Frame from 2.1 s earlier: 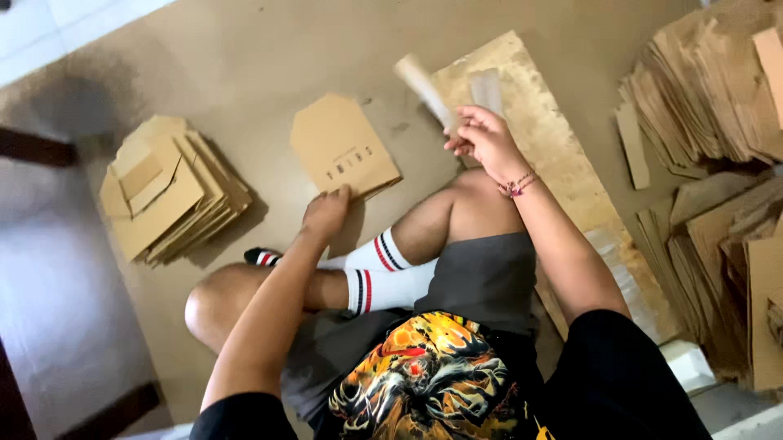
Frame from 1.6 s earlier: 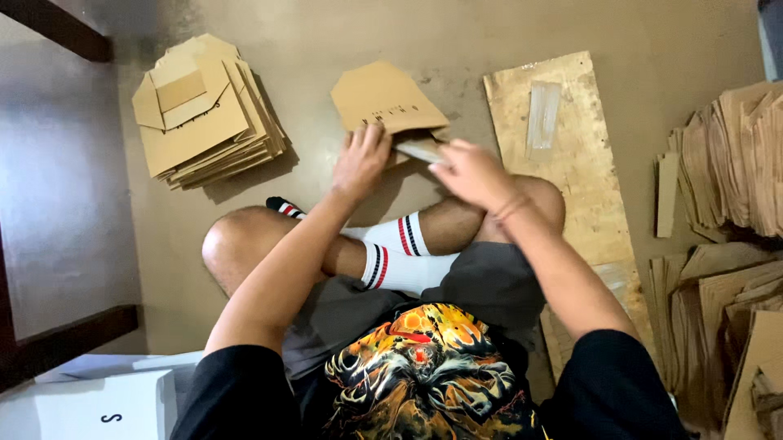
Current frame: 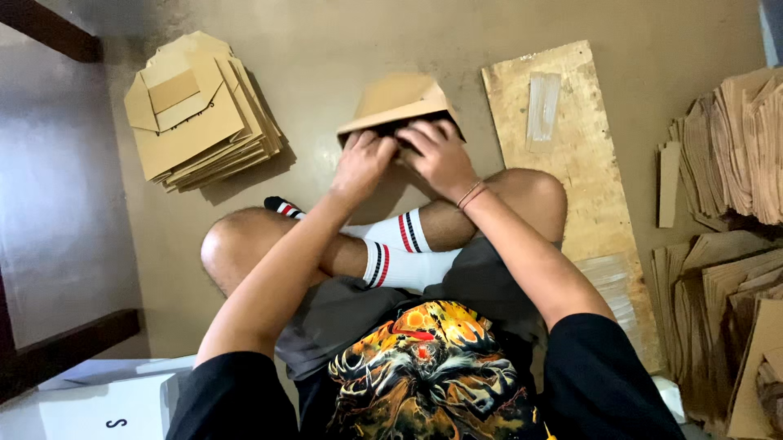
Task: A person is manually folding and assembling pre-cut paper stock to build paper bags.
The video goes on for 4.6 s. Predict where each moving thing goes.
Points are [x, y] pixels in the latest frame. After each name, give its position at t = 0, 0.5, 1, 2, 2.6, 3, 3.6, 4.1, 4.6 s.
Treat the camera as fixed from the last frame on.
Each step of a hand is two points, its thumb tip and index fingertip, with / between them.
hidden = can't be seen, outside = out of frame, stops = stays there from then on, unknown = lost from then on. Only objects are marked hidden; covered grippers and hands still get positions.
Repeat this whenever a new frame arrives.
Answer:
brown paper bag: [399, 108] [387, 106] [417, 118] [398, 118] [385, 92] [409, 108] [401, 107] stops
glued cardboard strip: [536, 106] [536, 106] [536, 106] [550, 106] [449, 128] hidden hidden hidden hidden
left hand: [379, 168]/[384, 141] [381, 138]/[385, 112] [399, 181]/[388, 156] [388, 185]/[381, 164] [375, 146]/[378, 117] [400, 154]/[405, 144] [385, 155]/[383, 154] [386, 172]/[379, 158] [387, 159]/[383, 134]
right hand: [402, 150]/[403, 147] [437, 131]/[433, 128] [478, 142]/[483, 142] [548, 149]/[550, 143] [499, 139]/[478, 118] [416, 165]/[421, 159] [422, 157]/[422, 162] [418, 155]/[422, 158] [404, 149]/[406, 146]

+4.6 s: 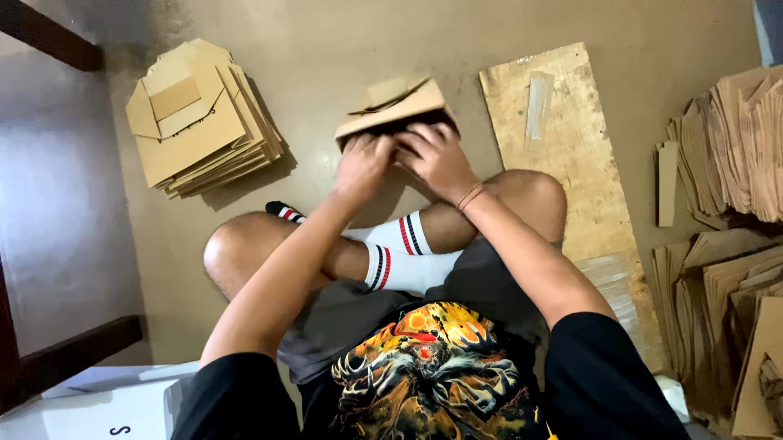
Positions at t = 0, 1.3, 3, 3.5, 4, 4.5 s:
brown paper bag: [395, 112] [272, 74] hidden hidden hidden hidden
bundle of cardboard strips: hidden hidden outside outside [604, 183] [580, 191]
stack of flat paper bags: [736, 141] [736, 141] [736, 141] [736, 141] [736, 141] [752, 147]
left hand: [385, 166]/[382, 142] [237, 158]/[205, 131] [423, 170]/[414, 151] [563, 178]/[557, 155] [592, 188]/[583, 185] [597, 192]/[592, 191]
right hand: [403, 156]/[404, 153] [320, 149]/[315, 150] outside outside [645, 223]/[645, 197] outside/[778, 218]

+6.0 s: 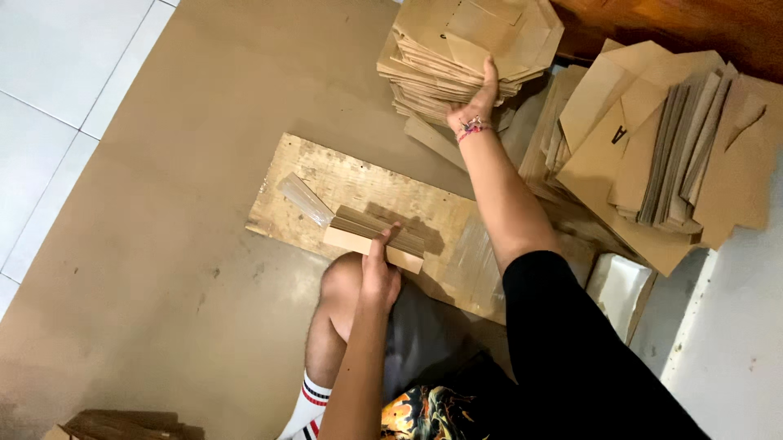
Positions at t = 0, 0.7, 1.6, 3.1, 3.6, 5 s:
bundle of cardboard strips: [374, 240] [376, 246] outside [339, 308] [385, 281] [420, 96]
stack of flat paper bags: [471, 43] [446, 42] [162, 367] [195, 363] stops
plain cardboard strip: hidden hidden [342, 225] [346, 212] [394, 239] hidden
left hand: [388, 232]/[393, 225] [385, 233]/[382, 226] outside [354, 300]/[343, 284] [411, 271]/[391, 258] [397, 280]/[403, 264]
right hand: [488, 60]/[490, 62] [476, 84]/[465, 97] [216, 349]/[223, 343] [380, 239]/[364, 218] [421, 264]/[407, 244] [425, 120]/[437, 94]

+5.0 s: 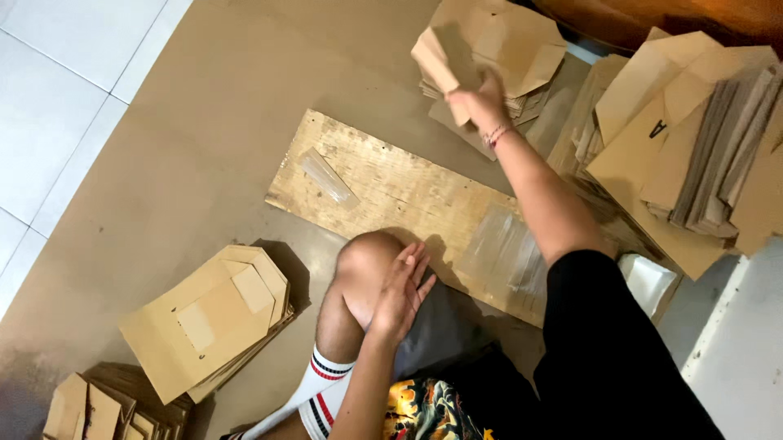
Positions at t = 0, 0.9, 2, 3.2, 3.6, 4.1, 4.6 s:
bundle of cardboard strips: [445, 73] [494, 53] stops
stack of flat paper bags: [210, 324] [210, 324] [225, 308] [231, 312] [228, 313] [218, 316] [209, 340]
left hand: [407, 258]/[415, 244] [227, 336]/[230, 334] [169, 360]/[175, 377] [182, 357]/[195, 362] [189, 359]/[204, 357] [213, 373]/[165, 362] [218, 387]/[173, 361]
right hand: [449, 98]/[464, 72] [389, 129]/[389, 123] [281, 260]/[286, 248] [282, 266]/[284, 260] [269, 273]/[277, 264] [281, 292]/[256, 255] [252, 355]/[198, 276]

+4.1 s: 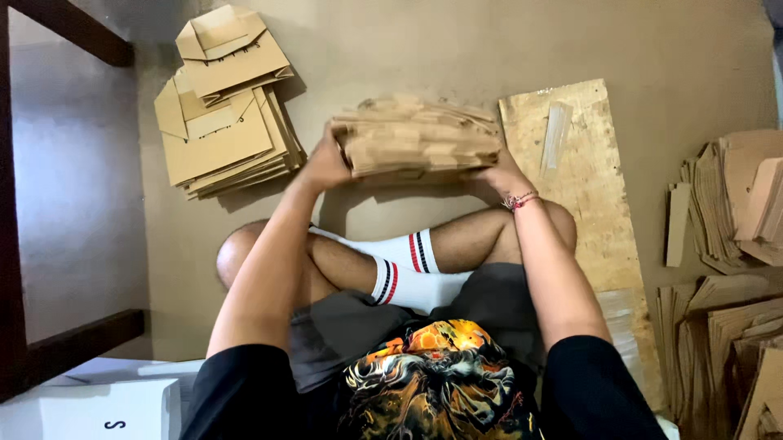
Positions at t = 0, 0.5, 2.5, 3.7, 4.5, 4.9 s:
stack of flat paper bags: [416, 141] [414, 151] [411, 148] [380, 137] [413, 123] [413, 135]
brown paper bag: hidden hidden hidden hidden [412, 108] [409, 124]
left hand: [373, 173]/[345, 124] [353, 183]/[345, 130] [252, 437]/[261, 432] [433, 155]/[350, 113] [385, 140]/[367, 119] [318, 94]/[305, 80]
right hand: [460, 176]/[473, 132] [452, 199]/[478, 104] [413, 171]/[430, 95] [441, 169]/[426, 150] [471, 127]/[462, 128] [480, 156]/[476, 153]

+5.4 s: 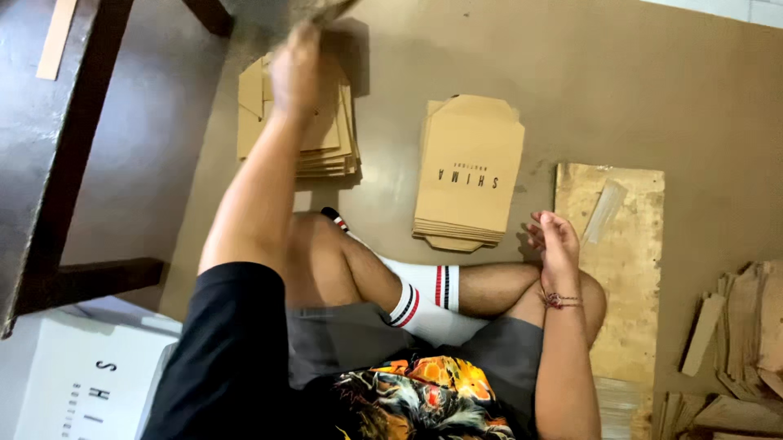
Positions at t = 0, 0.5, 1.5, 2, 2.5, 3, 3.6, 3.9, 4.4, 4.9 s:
brown paper bag: [324, 12] [293, 111] [300, 110] stops
glued cardboard strip: [603, 213] [603, 213] [601, 212] [601, 212] [518, 222] hidden hidden hidden hidden hidden
brown paper bag: [470, 163] [470, 163] [470, 163] [476, 163] [473, 150] [497, 167] [481, 159] [478, 155] [481, 155] [488, 162]
left hand: [303, 68]/[309, 31] [309, 189]/[311, 162] [447, 208]/[454, 194] [457, 235]/[462, 205] [444, 207]/[444, 205] [473, 227]/[480, 222] [451, 220]/[459, 213] [448, 228]/[445, 217] [447, 223]/[444, 208] [455, 202]/[452, 164]
right hand: [546, 218]/[544, 215] [534, 218]/[538, 213] [593, 250]/[602, 248] [589, 245]/[593, 242] [561, 260]/[558, 234] [474, 237]/[488, 239] [481, 222]/[483, 219] [480, 216]/[487, 221] [466, 236]/[488, 227] [522, 212]/[529, 211]

